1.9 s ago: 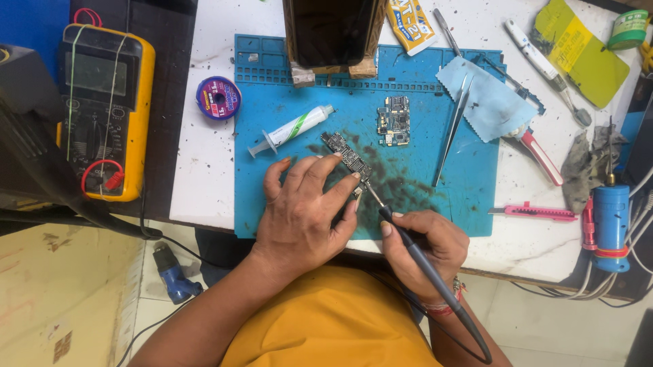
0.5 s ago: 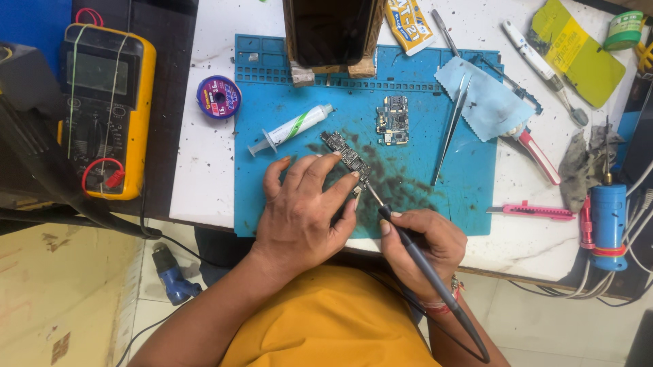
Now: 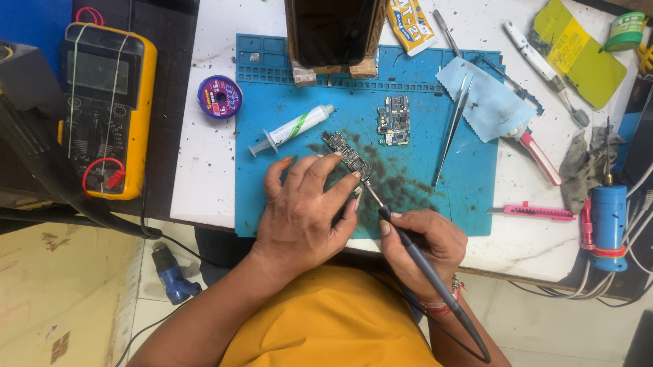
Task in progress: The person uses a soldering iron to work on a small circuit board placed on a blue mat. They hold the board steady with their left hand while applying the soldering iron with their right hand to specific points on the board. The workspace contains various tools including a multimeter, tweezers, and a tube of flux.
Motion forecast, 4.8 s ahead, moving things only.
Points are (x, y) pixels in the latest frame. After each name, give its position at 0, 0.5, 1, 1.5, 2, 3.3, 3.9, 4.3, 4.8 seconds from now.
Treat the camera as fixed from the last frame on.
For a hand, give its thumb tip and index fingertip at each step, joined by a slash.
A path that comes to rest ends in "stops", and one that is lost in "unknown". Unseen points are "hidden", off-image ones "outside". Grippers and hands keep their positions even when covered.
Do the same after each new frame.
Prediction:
dark gray soldering iron: (411, 249) (411, 249) (414, 246) (414, 247) (414, 245) (422, 244) (405, 219) (392, 211) (399, 199)
left hand: (354, 205)/(353, 178) (354, 205)/(353, 178) (354, 205)/(353, 178) (355, 205)/(353, 178) (355, 204)/(354, 177) (355, 221)/(356, 200) (308, 229)/(310, 208) (312, 181)/(305, 165) (327, 176)/(318, 165)
right hand: (387, 222)/(397, 216) (387, 222)/(396, 217) (389, 219)/(399, 215) (390, 217)/(400, 214) (390, 217)/(400, 213) (399, 213)/(408, 209) (371, 201)/(397, 173) (357, 199)/(386, 163) (361, 190)/(391, 157)

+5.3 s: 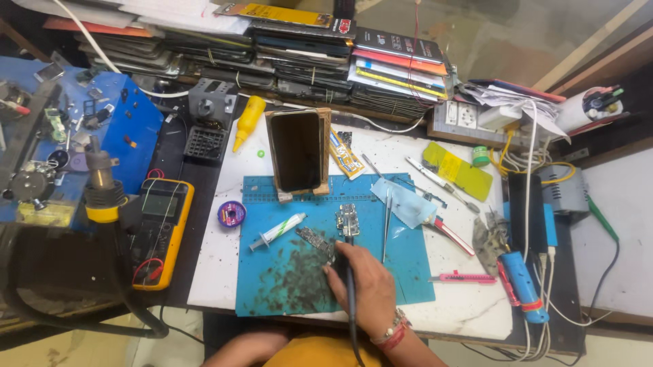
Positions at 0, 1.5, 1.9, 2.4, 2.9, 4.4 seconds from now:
dark gray soldering iron: (351, 282) (368, 297) (366, 297) (364, 298) (364, 298) (371, 296)
long narrow circuit board: (317, 243) (303, 242) (302, 241) hidden hidden (302, 243)
left hand: (300, 325)/(290, 324) (319, 285)/(318, 266) (319, 285)/(318, 266) unknown
right hand: (329, 269)/(340, 244) (345, 281)/(351, 276) (342, 281)/(349, 277) (341, 283)/(347, 279) (341, 282)/(346, 277) (349, 278)/(354, 273)

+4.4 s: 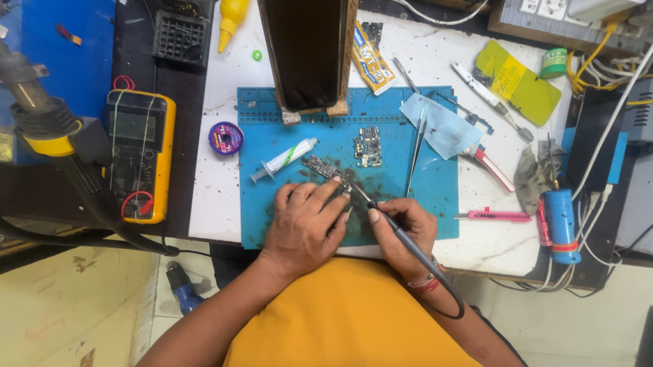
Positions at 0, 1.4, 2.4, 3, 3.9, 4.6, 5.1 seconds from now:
right hand: (376, 212)/(381, 207) (364, 221)/(371, 216) stops

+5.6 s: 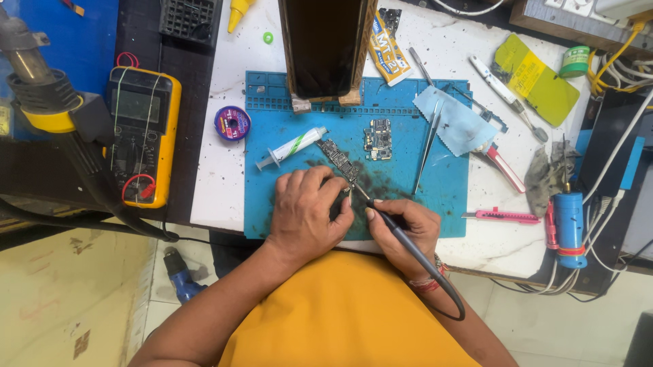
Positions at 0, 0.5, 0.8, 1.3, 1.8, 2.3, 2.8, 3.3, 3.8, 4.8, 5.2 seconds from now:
dark gray soldering iron: (395, 229) (395, 229) (394, 229) (395, 229) (422, 231) (444, 245) (412, 228) (406, 230) stops
long narrow circuit board: (339, 159) (339, 159) (340, 159) (341, 161) (342, 162) (354, 183) (348, 187) stops
left hand: (348, 203)/(342, 185) (349, 203)/(343, 187) (350, 203)/(344, 187) (351, 204)/(344, 187) (344, 202)/(351, 175) (351, 200)/(349, 173) (351, 200)/(346, 177) stops
right hand: (371, 210)/(378, 203) (371, 211)/(378, 203) (370, 210)/(377, 203) (370, 210)/(376, 202) (398, 204)/(403, 201) (412, 217)/(416, 213) (386, 204)/(395, 203) (380, 208)/(390, 206) stops

